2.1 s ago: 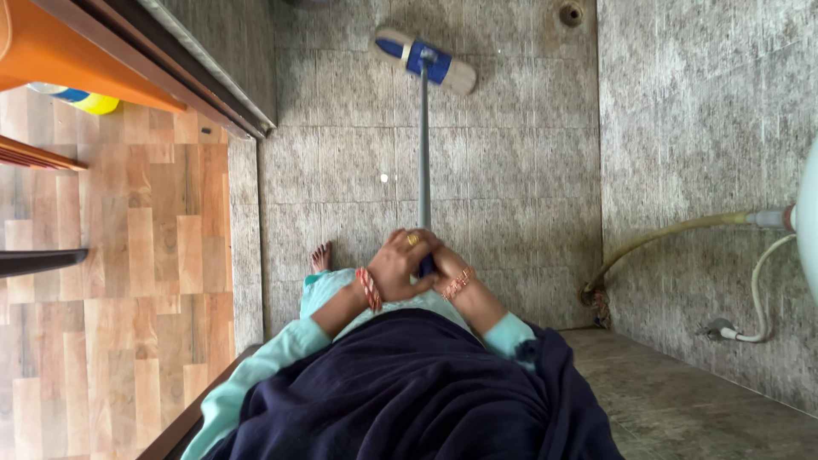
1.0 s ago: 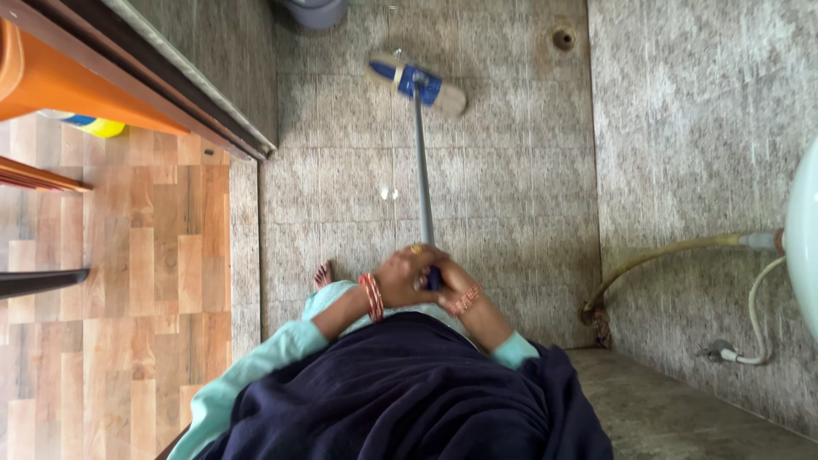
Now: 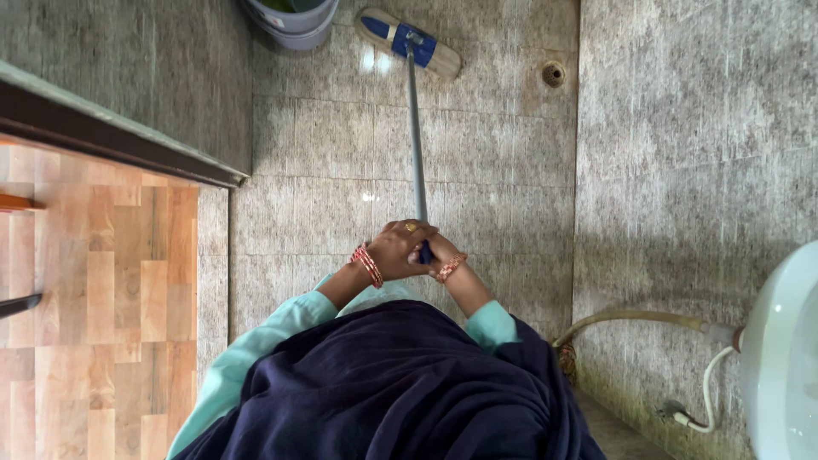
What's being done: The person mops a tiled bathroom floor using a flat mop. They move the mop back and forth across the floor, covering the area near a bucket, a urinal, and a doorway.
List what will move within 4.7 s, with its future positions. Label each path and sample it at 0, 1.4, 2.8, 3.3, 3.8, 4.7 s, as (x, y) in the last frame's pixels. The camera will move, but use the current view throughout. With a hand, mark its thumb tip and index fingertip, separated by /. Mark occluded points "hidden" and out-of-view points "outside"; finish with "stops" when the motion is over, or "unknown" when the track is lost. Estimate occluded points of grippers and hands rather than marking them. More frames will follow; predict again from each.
flat mop with blue head and grey handle: (415, 134) (456, 84) (384, 177) (377, 149) (388, 203) (421, 155)
left hand: (433, 273)/(433, 229) (511, 180)/(497, 149) (448, 264)/(444, 239) (425, 254)/(418, 230) (427, 301)/(427, 280) (451, 255)/(448, 233)
right hand: (422, 226)/(414, 233) (470, 153)/(460, 162) (431, 229)/(419, 236) (400, 229)/(397, 237) (408, 275)/(396, 281) (416, 240)/(410, 252)

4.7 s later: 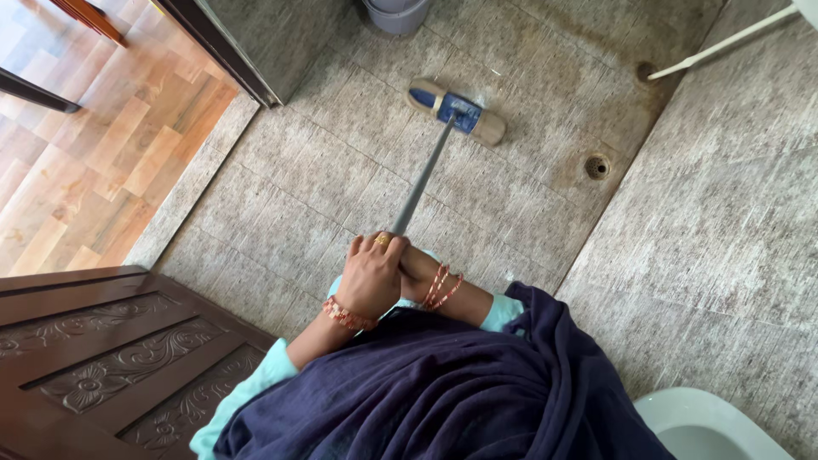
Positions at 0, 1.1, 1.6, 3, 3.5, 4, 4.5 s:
flat mop with blue head and grey handle: (428, 170) (437, 146) (428, 168) (455, 130) (438, 159) (443, 151) (454, 136)
left hand: (395, 264)/(404, 244) (400, 251)/(404, 232) (397, 265)/(399, 253) (417, 234)/(424, 215) (402, 256)/(405, 241) (408, 243)/(411, 233) (413, 240)/(417, 220)
right hand: (383, 238)/(371, 244) (393, 224)/(385, 230) (378, 259)/(367, 259) (407, 209)/(400, 216) (389, 237)/(378, 241) (391, 233)/(383, 234) (403, 217)/(396, 220)

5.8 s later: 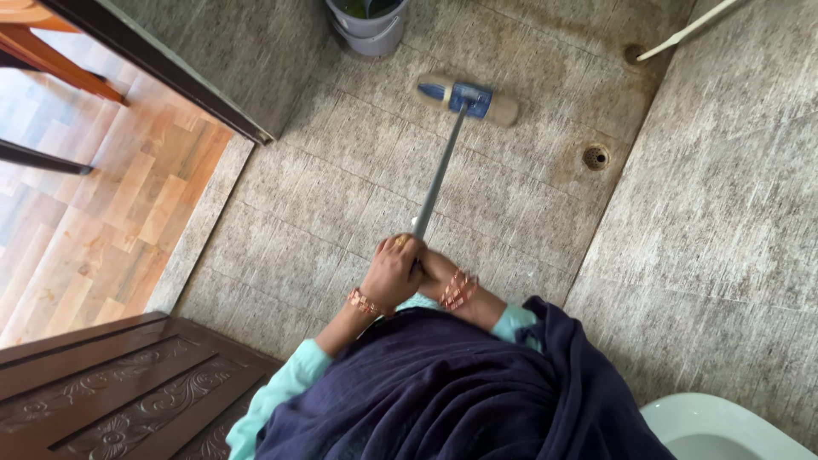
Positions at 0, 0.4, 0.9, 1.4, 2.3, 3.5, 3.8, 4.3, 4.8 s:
flat mop with blue head and grey handle: (445, 158) (448, 153) (485, 121) (438, 172) (415, 209) (434, 235) (448, 181) (452, 110) (452, 101)
left hand: (416, 266)/(421, 247) (420, 260)/(427, 237) (432, 264)/(432, 227) (405, 290)/(413, 242) (369, 335)/(389, 298) (423, 363)/(441, 321) (432, 297)/(448, 257) (408, 241)/(428, 203) (414, 217)/(443, 181)
right hand: (408, 239)/(397, 245) (410, 241)/(397, 242) (463, 191)/(463, 203) (419, 249)/(413, 250) (402, 293)/(392, 291) (430, 310)/(418, 312) (440, 251)/(429, 251) (413, 218)/(414, 217) (433, 189)/(422, 186)

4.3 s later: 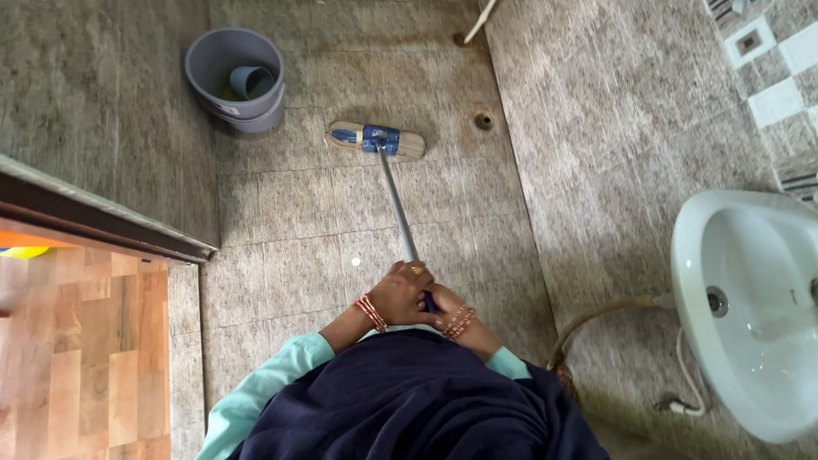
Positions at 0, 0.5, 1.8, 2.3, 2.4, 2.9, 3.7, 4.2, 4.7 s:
flat mop with blue head and grey handle: (395, 198) (391, 192) (403, 142) (400, 160) (399, 156) (387, 93) (377, 83) (394, 38) (401, 43)
left hand: (438, 323)/(429, 281) (430, 301)/(432, 257) (429, 242)/(416, 215) (415, 245)/(408, 220) (413, 242)/(407, 218) (397, 183)/(399, 165) (369, 152)/(375, 131) (392, 114)/(393, 97) (401, 102)/(401, 86)
right hand: (417, 299)/(417, 298) (418, 266)/(407, 269) (396, 225)/(393, 227) (391, 240)/(383, 240) (390, 238)/(378, 232) (384, 185)/(376, 191) (355, 174)/(351, 175) (372, 122)/(368, 127) (374, 133)/(371, 133)

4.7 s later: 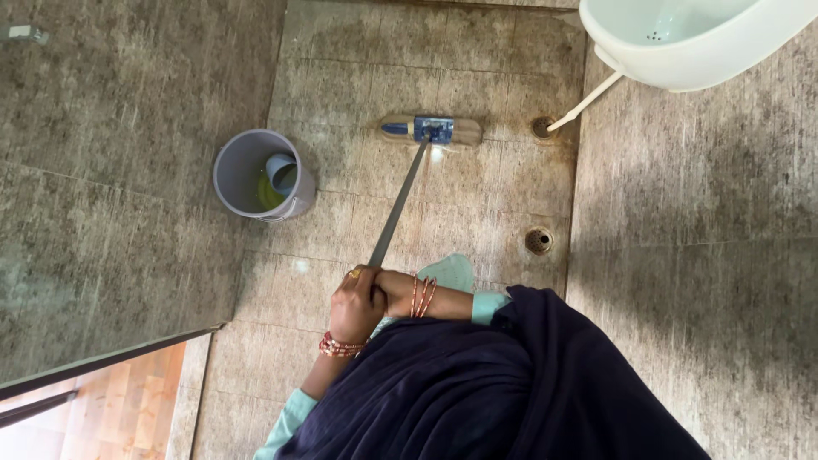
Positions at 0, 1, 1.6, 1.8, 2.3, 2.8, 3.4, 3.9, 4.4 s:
flat mop with blue head and grey handle: (403, 195) (405, 202) (419, 139) (420, 147) (407, 188) (419, 140) (402, 206) (430, 159) (394, 204)
left hand: (374, 287)/(378, 269) (370, 315)/(355, 293) (391, 253)/(380, 231) (391, 264)/(379, 245) (372, 308)/(361, 280) (393, 251)/(386, 228) (362, 334)/(349, 301) (402, 279)/(392, 252) (345, 323)/(335, 285)
right hand: (360, 279)/(354, 281) (372, 315)/(358, 298) (414, 254)/(399, 227) (403, 255)/(389, 230) (371, 294)/(365, 286) (419, 256)/(405, 226) (370, 316)/(355, 304) (407, 258)/(396, 250) (357, 308)/(347, 292)

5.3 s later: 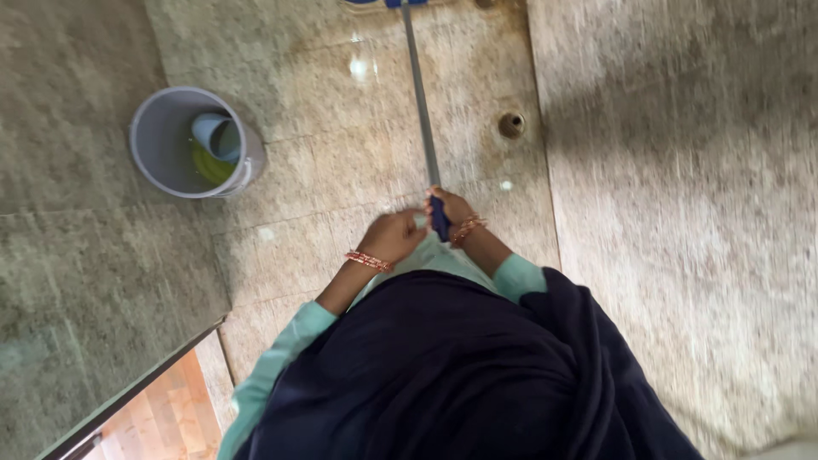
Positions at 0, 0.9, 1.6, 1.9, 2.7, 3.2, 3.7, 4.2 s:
flat mop with blue head and grey handle: (421, 102) (453, 150) (518, 270) (496, 205) (497, 292) (457, 228) (462, 272) (479, 238)
left hand: (429, 235)/(424, 213) (500, 294)/(497, 249) (599, 413)/(602, 358) (547, 343)/(546, 297) (594, 432)/(582, 382) (497, 373)/(495, 328) (533, 457)/(531, 392) (519, 373)/(507, 325)
right hand: (432, 190)/(428, 198) (489, 250)/(482, 253) (566, 341)/(547, 329) (519, 284)/(514, 284) (552, 358)/(539, 351) (476, 321)/(468, 314) (509, 392)/(502, 379) (491, 311)/(484, 304)

